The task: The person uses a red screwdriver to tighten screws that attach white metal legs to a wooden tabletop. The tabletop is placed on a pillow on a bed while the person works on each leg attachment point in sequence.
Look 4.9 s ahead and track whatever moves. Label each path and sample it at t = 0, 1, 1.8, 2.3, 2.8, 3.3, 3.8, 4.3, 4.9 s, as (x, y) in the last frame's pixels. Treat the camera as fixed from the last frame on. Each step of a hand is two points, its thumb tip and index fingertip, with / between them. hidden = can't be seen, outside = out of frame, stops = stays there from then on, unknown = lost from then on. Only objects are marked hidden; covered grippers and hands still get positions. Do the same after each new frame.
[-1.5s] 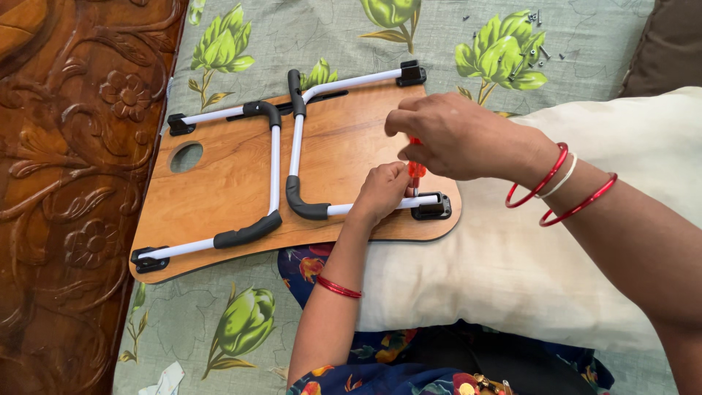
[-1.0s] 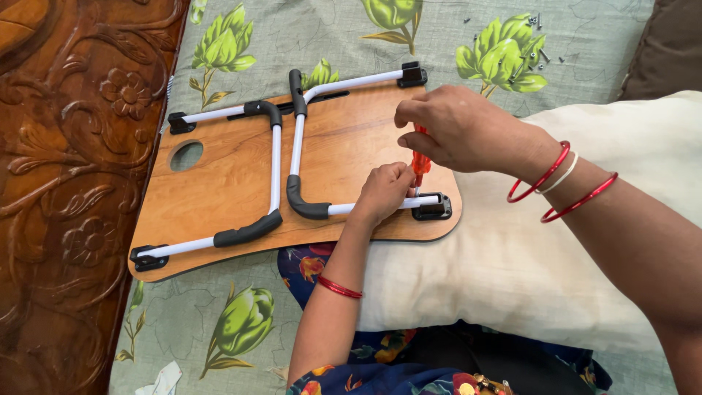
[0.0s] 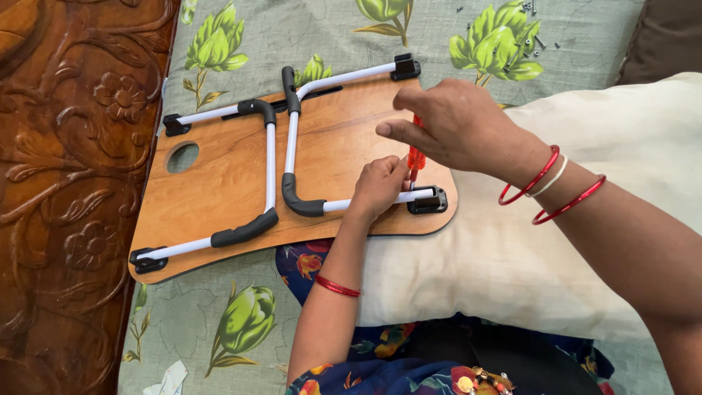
red screwdriver: (416, 157) (410, 159) (412, 162) (414, 160) (424, 152) (433, 147) (442, 144) stops
right hand: (382, 130)/(407, 111) (403, 151)/(394, 131) (393, 157)/(399, 133) (386, 152)/(394, 127) (396, 133)/(407, 111) (411, 117)/(423, 103) (424, 107)/(438, 99) stops

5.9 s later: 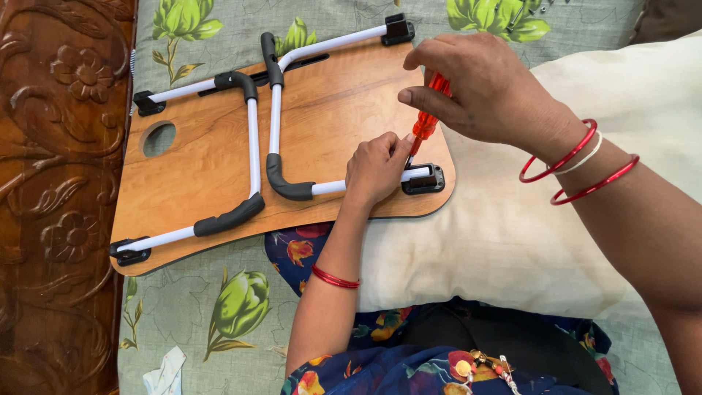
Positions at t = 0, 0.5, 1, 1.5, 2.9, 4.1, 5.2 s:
red screwdriver: (427, 121) (429, 118) (443, 109) (443, 110) (447, 109) (435, 118) (405, 138)
left hand: (413, 136)/(398, 164) (409, 136)/(399, 160) (411, 137)/(398, 159) (412, 137)/(399, 160) (413, 137)/(400, 160) (406, 131)/(397, 156) (399, 136)/(406, 150)
right hand: (401, 98)/(415, 69) (403, 93)/(418, 69) (425, 71)/(440, 57) (423, 73)/(438, 60) (432, 64)/(449, 58) (424, 90)/(450, 81) (376, 134)/(388, 98)

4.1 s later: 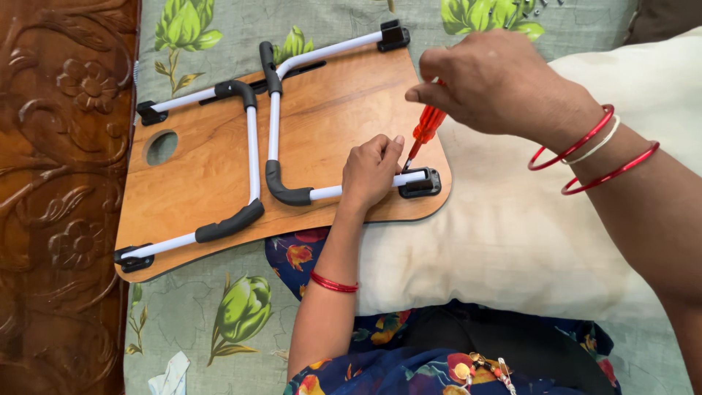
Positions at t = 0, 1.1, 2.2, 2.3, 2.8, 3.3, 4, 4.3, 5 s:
red screwdriver: (429, 122) (397, 142) (398, 136) (402, 134) (465, 60) (594, 12) (443, 91) (318, 165) (283, 230)
white U-shaped metal leg frame: (274, 126) (274, 126) (274, 126) (274, 126) (274, 126) (274, 126) (274, 126) (275, 134) (270, 160)
left hand: (402, 135)/(394, 160) (396, 140)/(403, 153) (389, 130)/(398, 151) (389, 130)/(397, 153) (388, 130)/(399, 135) (429, 97)/(432, 101) (413, 61)/(428, 70) (272, 109)/(302, 114) (248, 186)/(258, 187)
right hand: (416, 94)/(442, 85) (369, 138)/(379, 103) (373, 130)/(391, 94) (385, 126)/(406, 99) (471, 18)/(484, 14) outside (492, 100)/(485, 95) (401, 205)/(395, 172) (380, 213)/(390, 196)

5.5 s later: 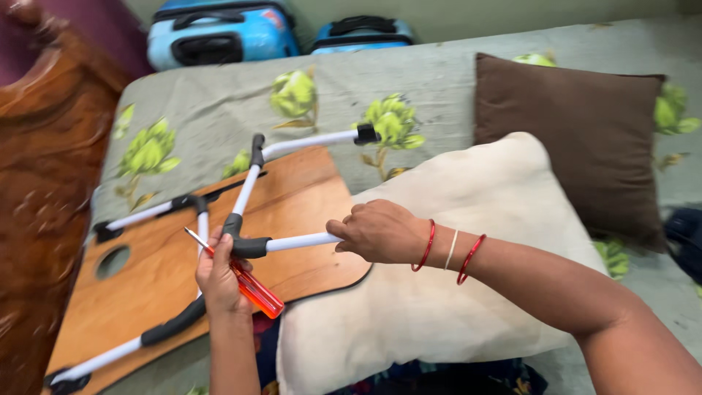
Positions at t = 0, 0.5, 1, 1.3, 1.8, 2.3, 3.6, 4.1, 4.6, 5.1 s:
red screwdriver: (245, 281) (390, 225) (339, 245) (282, 253) (278, 257) (316, 161) (364, 151) (341, 135) (353, 130) (322, 185)
wooden tabletop: (214, 258) (214, 258) (214, 258) (214, 258) (232, 234) (242, 236) (274, 193) (281, 199) stops
white U-shaped metal leg frame: (246, 191) (523, 39) (531, 161) hidden hidden hidden hidden hidden hidden hidden
left hand: (228, 238)/(223, 228) (381, 168)/(399, 178) (291, 215)/(302, 212) (238, 249)/(240, 244) (197, 311)/(190, 280) (285, 318)/(255, 299) (312, 258)/(306, 260) (332, 232)/(325, 252) (289, 233)/(297, 238) (272, 248)/(279, 246)
right hand: (340, 252)/(347, 234) (553, 164)/(567, 150) (356, 269)/(336, 241) (311, 277)/(283, 270) (308, 280)/(276, 272) (342, 190)/(316, 175) (352, 161)/(359, 141) (337, 145)/(339, 128) (369, 120)/(357, 119) (322, 166)/(327, 182)

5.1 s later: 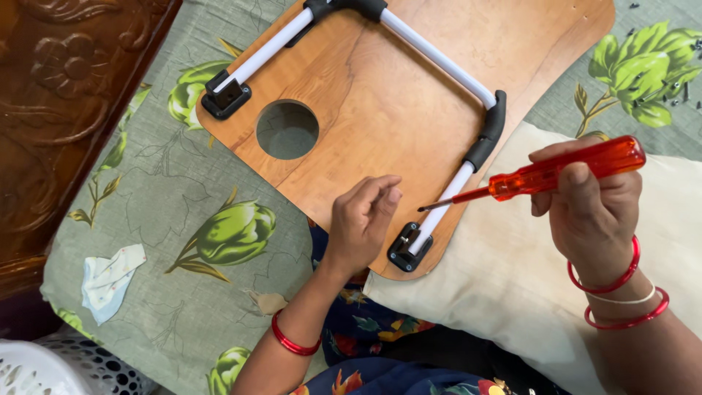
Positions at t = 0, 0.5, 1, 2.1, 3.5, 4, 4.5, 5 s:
red screwdriver: (537, 178) (511, 186) (496, 188) (514, 234) (467, 242) (476, 237) (475, 259) (483, 241)
left hand: (396, 190)/(397, 181) (393, 189)/(399, 183) (395, 188)/(402, 185) (450, 239)/(448, 226) (453, 258)/(456, 236) (467, 269)/(458, 242) (468, 272)/(458, 236) (468, 253)/(460, 230)
right hand: (577, 166)/(538, 171) (543, 172)/(517, 184) (519, 181)/(499, 181) (534, 231)/(504, 172) (451, 258)/(493, 242) (465, 278)/(489, 267) (467, 289)/(491, 260) (475, 266)/(505, 240)

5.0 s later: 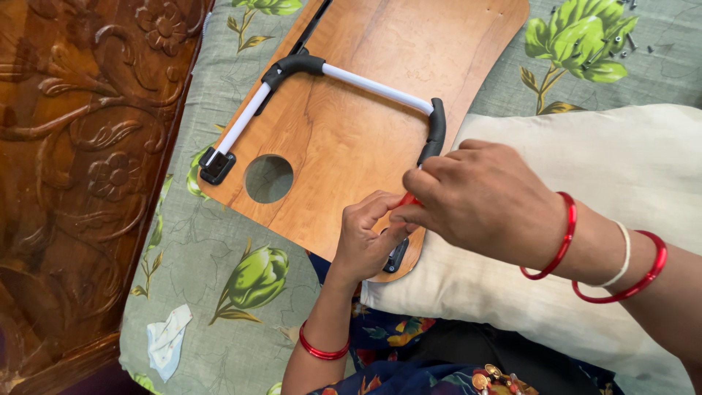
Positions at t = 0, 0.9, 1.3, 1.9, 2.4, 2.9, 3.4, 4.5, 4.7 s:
red screwdriver: (407, 203) (414, 201) (401, 215) (411, 207) (417, 212) (409, 218) (407, 211) (409, 209) (414, 207)
left hand: (415, 221)/(414, 205) (402, 232)/(413, 219) (411, 233)/(412, 210) (415, 231)/(411, 212) (400, 221)/(410, 209) (404, 226)/(418, 211) (402, 230)/(417, 211) (398, 226)/(419, 212) (404, 225)/(414, 211)
right hand: (405, 226)/(428, 198) (419, 231)/(408, 221) (406, 236)/(423, 208) (414, 230)/(440, 202) (415, 234)/(410, 194) (416, 245)/(404, 211) (434, 228)/(405, 219) (421, 238)/(409, 230) (408, 234)/(409, 192)

